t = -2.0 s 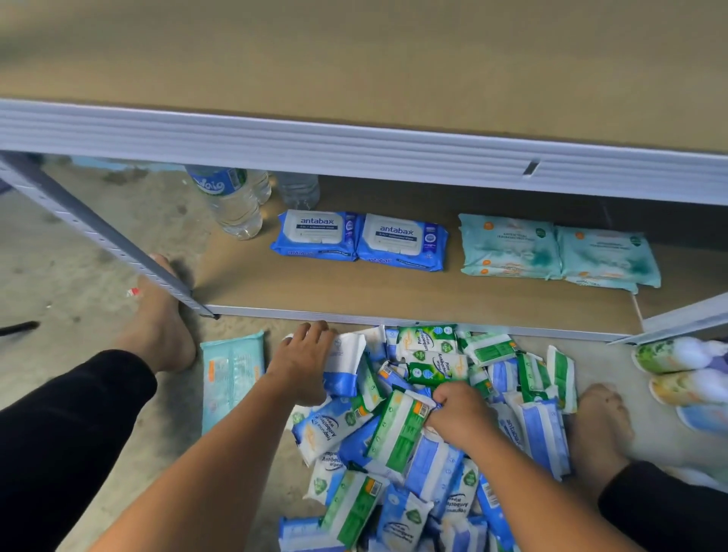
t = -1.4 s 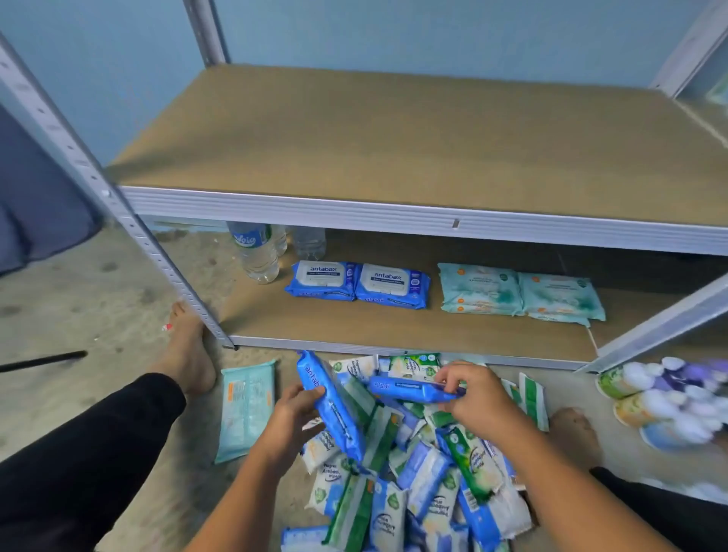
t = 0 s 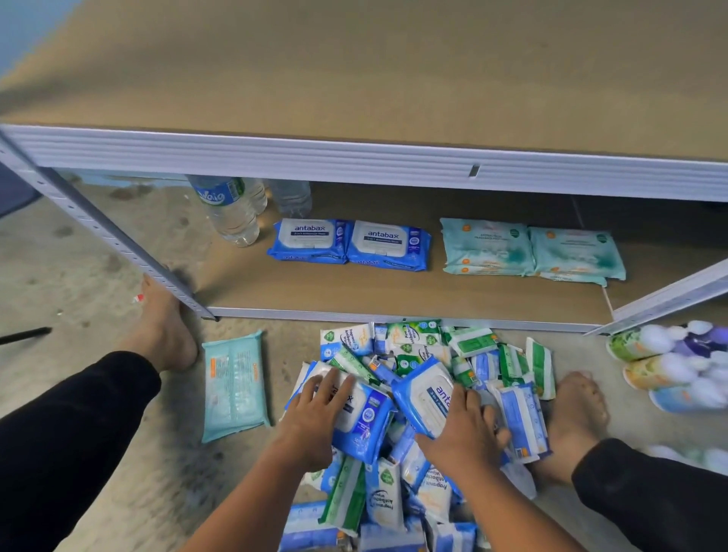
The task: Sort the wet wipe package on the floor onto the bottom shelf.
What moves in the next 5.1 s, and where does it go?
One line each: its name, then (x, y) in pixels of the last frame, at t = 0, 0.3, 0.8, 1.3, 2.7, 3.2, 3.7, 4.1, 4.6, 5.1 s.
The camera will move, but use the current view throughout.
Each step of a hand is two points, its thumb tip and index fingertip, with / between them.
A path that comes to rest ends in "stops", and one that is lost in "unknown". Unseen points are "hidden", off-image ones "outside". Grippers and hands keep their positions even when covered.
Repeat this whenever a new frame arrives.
large blue Antabax wipes pack: (345, 410) (348, 412) (318, 398) (308, 284) (307, 231) stops
large blue Antabax wipes pack: (441, 404) (438, 404) (426, 409) (418, 305) (387, 231) (393, 233) stops
large blue Antabax wipes pack: hidden hidden hidden hidden hidden hidden (482, 471) (477, 450) (471, 439) (479, 444)
left hand: (319, 437)/(350, 370) (330, 427)/(349, 367) (310, 424)/(318, 364) (313, 310)/(311, 257) (309, 249)/(314, 217) (292, 329)/(295, 313) (337, 452)/(342, 409) (340, 422)/(335, 386) (344, 427)/(346, 398) (341, 425)/(342, 394)
right hand: (414, 428)/(461, 380) (419, 431)/(457, 378) (410, 436)/(440, 365) (404, 333)/(413, 278) (385, 257)/(373, 217) (451, 379)/(453, 334) (488, 470)/(474, 406) (494, 449)/(486, 384) (459, 455)/(493, 425) (483, 462)/(485, 453)

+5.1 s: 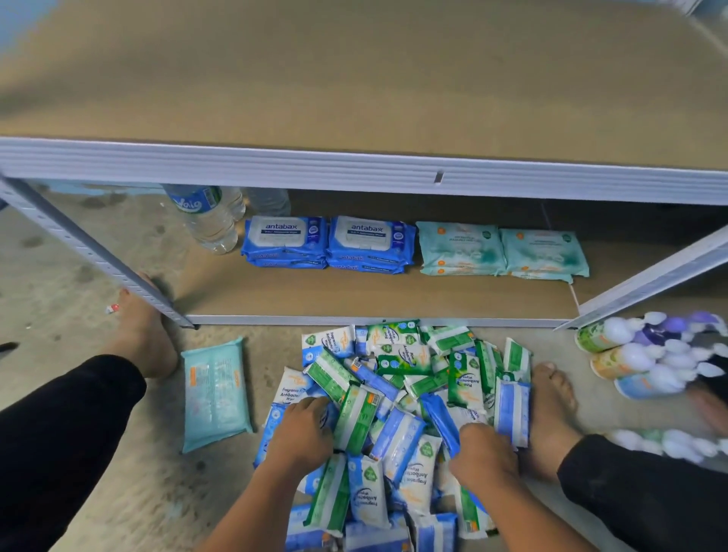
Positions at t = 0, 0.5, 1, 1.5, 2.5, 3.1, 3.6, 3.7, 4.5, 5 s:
large blue Antabax wipes pack: (457, 438) (415, 387) (398, 396) (398, 406) (423, 412) (425, 400) (515, 310) (518, 308) (505, 302) (433, 294)
large teal wipes pack: (215, 393) (215, 393) (216, 391) (246, 374) (338, 396) (337, 367) (426, 256) (448, 245) (471, 242) (465, 240)
left hand: (323, 427)/(324, 397) (296, 426)/(292, 396) (256, 394)/(209, 383) (267, 385)/(230, 383) (353, 406)/(317, 372) (351, 400)/(312, 346) (425, 285)/(414, 227) (444, 272)/(438, 217) (471, 256)/(468, 217) (325, 250)/(305, 224)
right hand: (461, 455)/(464, 446) (440, 388)/(443, 393) (395, 388)/(420, 379) (408, 397)/(415, 402) (434, 446)/(422, 374) (432, 428)/(418, 376) (510, 333)/(511, 302) (515, 331)/(516, 298) (503, 319)/(502, 298) (430, 315)/(429, 279)

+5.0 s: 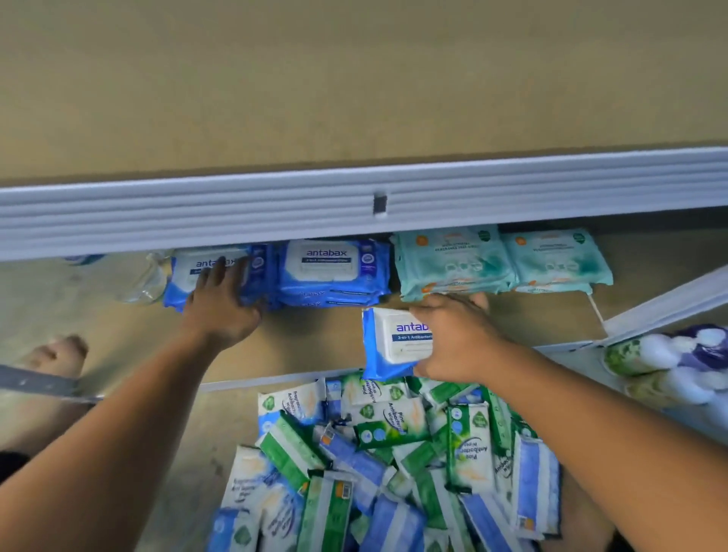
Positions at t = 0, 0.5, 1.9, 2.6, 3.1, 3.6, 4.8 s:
large blue Antabax wipes pack: (415, 340) (323, 259) (331, 259) stops
small blue and white wipes pack: (233, 532) (233, 532) (233, 532) outside outside (252, 550) (244, 547)
small blue and white wipes pack: outside outside outside outside (440, 549) outside (377, 467)
left hand: (268, 293)/(242, 258) (240, 309)/(224, 271) outside outside outside outside outside/(266, 510)
right hand: (414, 370)/(410, 316) (315, 273)/(326, 252) outside outside/(448, 550) outside outside/(505, 523) (402, 480)/(430, 433)

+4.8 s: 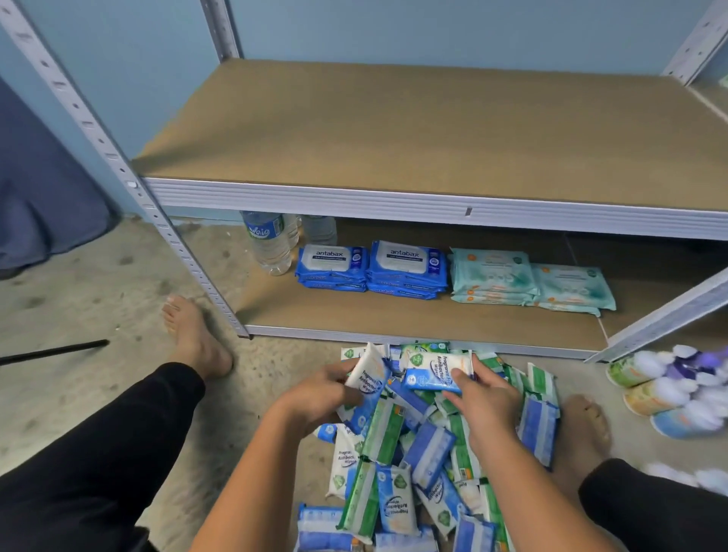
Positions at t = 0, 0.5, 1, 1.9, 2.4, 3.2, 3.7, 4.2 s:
small blue and white wipes pack: (364, 385) (328, 303) (324, 294) stops
small blue and white wipes pack: (436, 369) (397, 307) (367, 302) (368, 303) (368, 303) (368, 303) hidden hidden
small blue and white wipes pack: (328, 400) (328, 400) (328, 400) (328, 400) (327, 400) (355, 332) (361, 302) (369, 297)
small blue and white wipes pack: (428, 453) (428, 453) (428, 453) (428, 453) (421, 452) (459, 374) (451, 316) (432, 321)
left hand: (360, 403)/(377, 370) (323, 300)/(315, 302) (314, 285)/(307, 289) (323, 410)/(322, 396) (325, 417)/(316, 412) (347, 335)/(330, 316) (344, 298)/(333, 283) (354, 294)/(343, 278)
right hand: (451, 372)/(469, 357) (408, 310)/(415, 307) (379, 301)/(386, 299) (431, 403)/(442, 402) (417, 425)/(445, 431) (484, 368)/(478, 350) (459, 313)/(472, 308) (443, 311)/(433, 308)

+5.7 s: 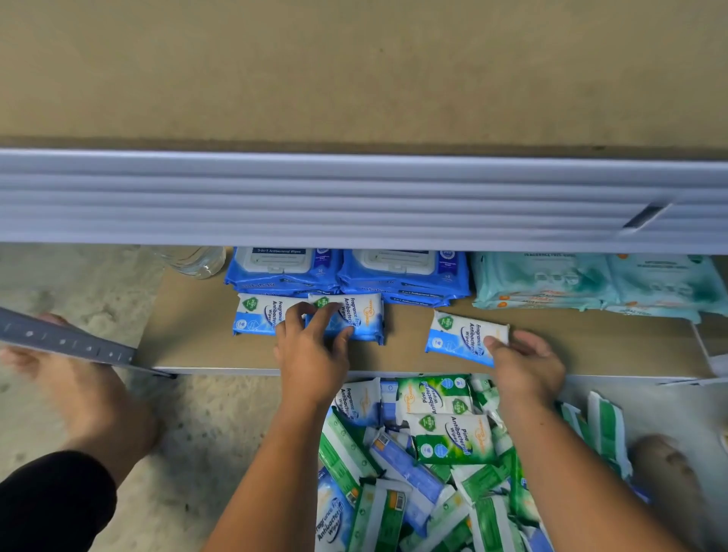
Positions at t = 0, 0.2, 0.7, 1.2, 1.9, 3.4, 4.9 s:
small blue and white wipes pack: (466, 338) (440, 331) (416, 325) stops
small blue and white wipes pack: (406, 470) (406, 470) (406, 470) (406, 470) (417, 489) outside outside
small blue and white wipes pack: hidden hidden hidden hidden (635, 525) outside outside
left hand: (347, 328)/(337, 305) (347, 329)/(339, 306) (333, 349)/(331, 312) (359, 496)/(384, 470) (397, 511)/(408, 441) outside outside/(354, 511)
right hand: (487, 335)/(505, 330) (460, 329)/(468, 325) (445, 321)/(456, 324) (588, 505)/(564, 492) (583, 519)/(637, 516) outside outside/(588, 502)

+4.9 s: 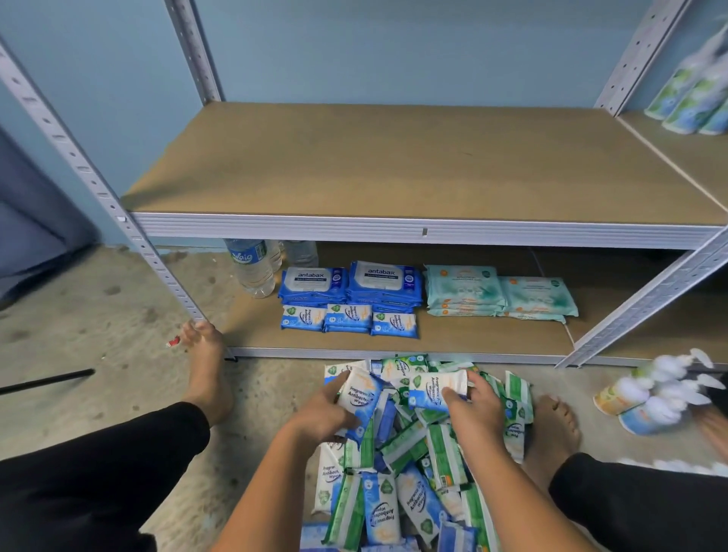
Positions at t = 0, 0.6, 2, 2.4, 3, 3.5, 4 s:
small blue and white wipes pack: (359, 401) (338, 330) (302, 315) stops
small blue and white wipes pack: (438, 389) (393, 339) (390, 317) stops
left hand: (356, 424)/(355, 379) (327, 320)/(316, 312) (293, 307)/(283, 305) (293, 307)/(283, 305) (331, 391)/(333, 389) (367, 422)/(344, 409) (383, 427)/(346, 419)
right hand: (444, 387)/(461, 368) (414, 336)/(420, 333) (400, 320)/(406, 316) (401, 318)/(405, 317) (469, 407)/(463, 390) (464, 429)/(476, 417) (451, 416)/(484, 407)

